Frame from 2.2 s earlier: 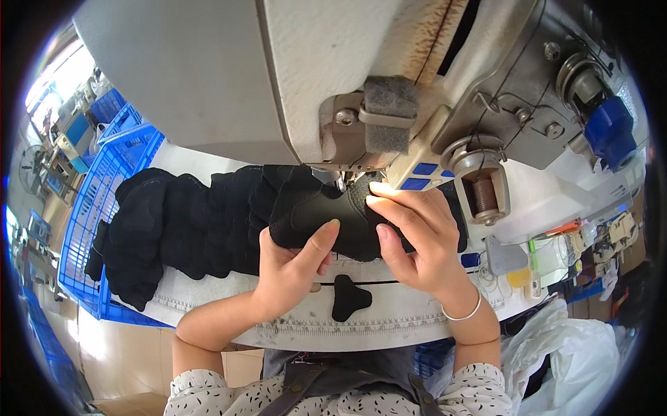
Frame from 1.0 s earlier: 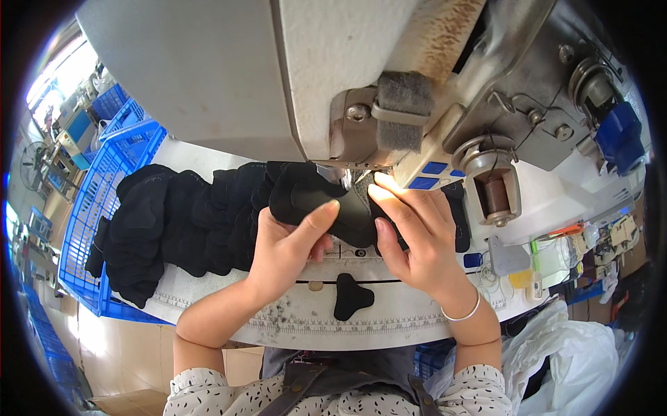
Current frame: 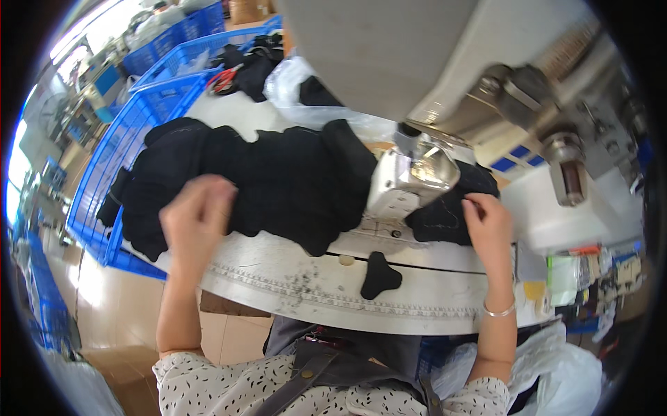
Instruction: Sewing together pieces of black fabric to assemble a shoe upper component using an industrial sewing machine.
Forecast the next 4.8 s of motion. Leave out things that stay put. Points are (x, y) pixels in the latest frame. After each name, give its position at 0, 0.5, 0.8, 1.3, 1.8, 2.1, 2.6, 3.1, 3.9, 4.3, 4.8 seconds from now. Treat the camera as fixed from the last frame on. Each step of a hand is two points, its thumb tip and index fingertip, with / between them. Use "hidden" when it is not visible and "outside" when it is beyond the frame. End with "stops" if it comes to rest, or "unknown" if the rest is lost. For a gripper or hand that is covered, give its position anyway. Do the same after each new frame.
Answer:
black mesh shoe tongue panel: (438, 217) (436, 217) (440, 217) (459, 235) (398, 217) (395, 239) (394, 234) (392, 234) (385, 226) (385, 217) (359, 211)
small black three-lobed patch: (379, 276) (383, 278) (383, 280) (411, 279) (392, 262) (397, 276) (393, 280) (390, 277) (384, 268) (383, 255) (357, 246)
left hand: (228, 188)/(222, 173) (376, 282)/(377, 252) (376, 276)/(379, 260) (399, 276)/(391, 265) (377, 264)/(378, 224) (374, 246)/(378, 210) (391, 264)/(388, 266) (390, 261)/(391, 264) (381, 239)/(388, 233) (380, 222)/(389, 219) (353, 215)/(360, 213)
right hand: (467, 203)/(470, 198) (436, 210)/(459, 207) (444, 204)/(456, 202) (461, 266)/(477, 253) (413, 280)/(424, 283) (414, 288)/(429, 292) (407, 296)/(425, 300) (405, 294)/(421, 296) (413, 287)/(428, 285) (410, 273)/(429, 271) (388, 249)/(391, 263)

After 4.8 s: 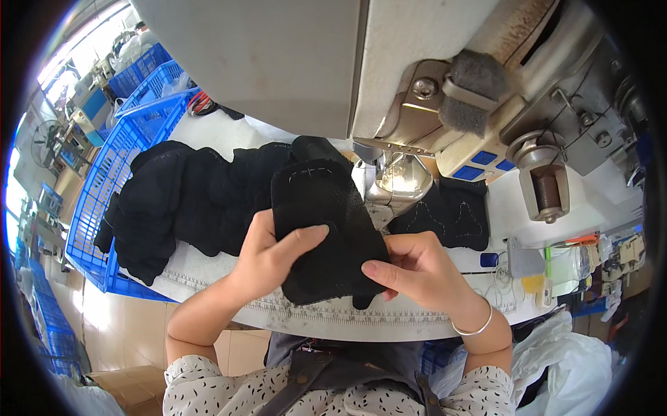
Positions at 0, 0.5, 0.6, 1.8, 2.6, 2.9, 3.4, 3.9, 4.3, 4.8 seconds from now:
black mesh shoe tongue panel: (325, 231) (373, 200) (373, 201) (372, 198) (374, 193) (374, 190) (377, 192) (369, 191) (368, 184) (366, 181)
small black three-lobed patch: (329, 264) (363, 208) (364, 207) (368, 199) (368, 196) (368, 196) (369, 194) (367, 182) (364, 171) (361, 168)
left hand: (324, 233)/(333, 230) (369, 168)/(373, 155) (366, 173)/(374, 162) (366, 196)/(357, 183) (363, 198)/(359, 186) (358, 192)/(351, 179) (349, 174)/(350, 171) (362, 131)/(367, 118) (359, 108)/(362, 96) (353, 104)/(354, 92)
right hand: (364, 264)/(371, 276) (405, 214)/(406, 222) (405, 213)/(404, 222) (404, 205)/(405, 228) (422, 204)/(425, 199) (406, 217)/(404, 198) (405, 218)/(401, 195) (399, 221)/(398, 194) (404, 211)/(406, 184) (404, 209)/(406, 179)

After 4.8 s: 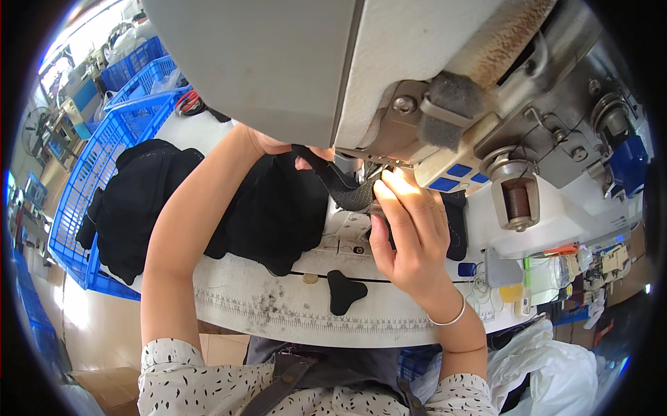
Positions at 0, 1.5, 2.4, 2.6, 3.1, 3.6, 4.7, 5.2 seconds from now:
black mesh shoe tongue panel: (346, 189) (337, 186) (316, 205) (315, 207) (318, 208) (321, 188) (312, 183) (303, 189)
small black three-lobed patch: (342, 177) (324, 176) (332, 200) (332, 201) (337, 202) (330, 181) (321, 169) (320, 171)
left hand: (337, 114)/(340, 102) (325, 177)/(326, 184) (347, 220)/(351, 211) (333, 223)/(338, 222) (348, 226)/(348, 230) (342, 195)/(339, 213) (340, 180)/(349, 191) (331, 213)/(333, 204)
right hand: (382, 218)/(385, 189) (381, 226)/(380, 197) (377, 238)/(370, 227) (375, 241)/(368, 238) (385, 241)/(379, 233) (381, 226)/(380, 218) (390, 215)/(388, 194) (389, 216)/(386, 191)

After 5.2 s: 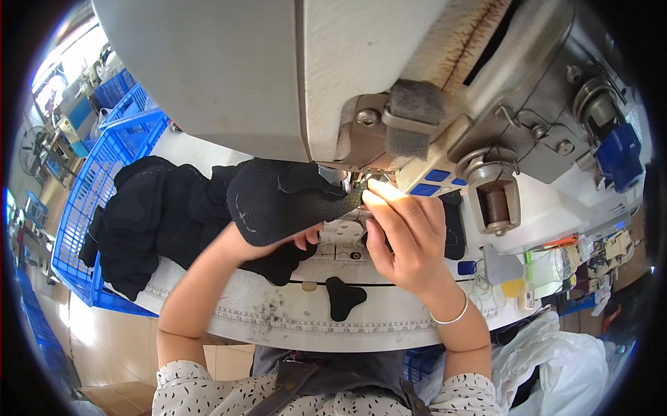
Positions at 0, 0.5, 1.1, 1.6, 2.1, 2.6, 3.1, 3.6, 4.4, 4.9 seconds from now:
black mesh shoe tongue panel: (294, 200) (307, 226) (326, 228) (340, 227) (326, 229) (330, 226) (330, 228) (330, 229) (343, 226) (349, 224)
small black three-lobed patch: (310, 181) (302, 195) (309, 206) (317, 215) (311, 201) (312, 202) (313, 204) (314, 206) (326, 214) (328, 210)
left hand: (323, 221)/(326, 212) (309, 212)/(312, 200) (325, 222)/(331, 207) (348, 233)/(347, 223) (319, 208)/(327, 199) (325, 205)/(328, 205) (327, 210)/(330, 212) (325, 214)/(330, 212) (345, 223)/(352, 221) (350, 226)/(350, 224)
right hand: (380, 221)/(374, 197) (376, 228)/(369, 211) (388, 226)/(377, 212) (403, 225)/(401, 203) (638, 243)/(641, 238) (641, 203)/(635, 193) (639, 209)/(633, 201) (634, 215)/(630, 208) (405, 242)/(403, 199) (395, 223)/(382, 201)

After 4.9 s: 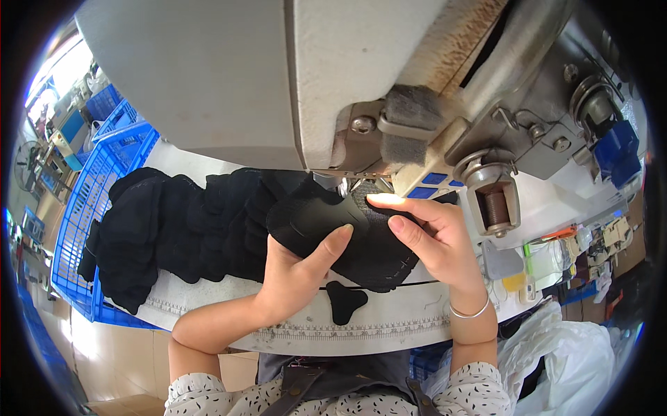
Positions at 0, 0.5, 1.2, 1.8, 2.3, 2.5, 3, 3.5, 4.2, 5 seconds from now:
black mesh shoe tongue panel: (346, 229) (339, 223) (341, 213) (338, 213) (333, 210) (333, 212) (329, 214) (327, 221) (334, 222) (333, 217)
small black three-lobed patch: (324, 215) (313, 203) (322, 193) (312, 191) (310, 191) (310, 192) (310, 202) (313, 216) (330, 220) (329, 216)
left hand: (348, 230)/(347, 229) (331, 206)/(333, 220) (315, 185)/(311, 188) (316, 182)/(321, 209) (307, 199)/(310, 212) (310, 206)/(312, 218) (321, 228)/(326, 240) (311, 207)/(314, 225) (329, 227)/(324, 246) (330, 222)/(324, 244)
right hand: (392, 225)/(378, 204) (385, 237)/(371, 201) (384, 222)/(377, 189) (397, 198)/(386, 192) (384, 228)/(378, 207) (389, 223)/(381, 203) (392, 223)/(386, 201) (391, 226)/(383, 205) (388, 234)/(381, 212) (386, 231)/(379, 204)

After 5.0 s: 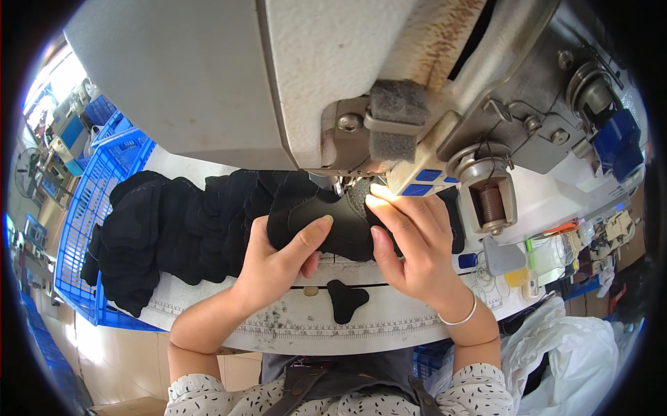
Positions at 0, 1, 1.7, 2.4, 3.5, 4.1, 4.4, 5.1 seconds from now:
black mesh shoe tongue panel: (331, 216) (147, 190) (135, 213) stops
black mesh shoe tongue panel: hidden (378, 245) (394, 232) (392, 232) (402, 224) (364, 271) (344, 254) (328, 267)
small black three-lobed patch: (345, 301) (345, 301) (345, 299) (343, 302) (340, 305) (345, 311) (340, 299) (336, 312)
left hand: (328, 221)/(323, 243) (134, 193)/(128, 188) (337, 310)/(327, 281) (344, 311)/(335, 290) (341, 317)/(345, 285) (355, 315)/(350, 297) (336, 303)/(331, 281) (323, 302)/(332, 294)
right hand: (385, 229)/(377, 202) (429, 205)/(425, 176) (416, 224)/(427, 212) (411, 222)/(416, 212) (428, 216)/(436, 198) (374, 301)/(391, 268) (372, 300)/(377, 298) (370, 315)/(382, 316)

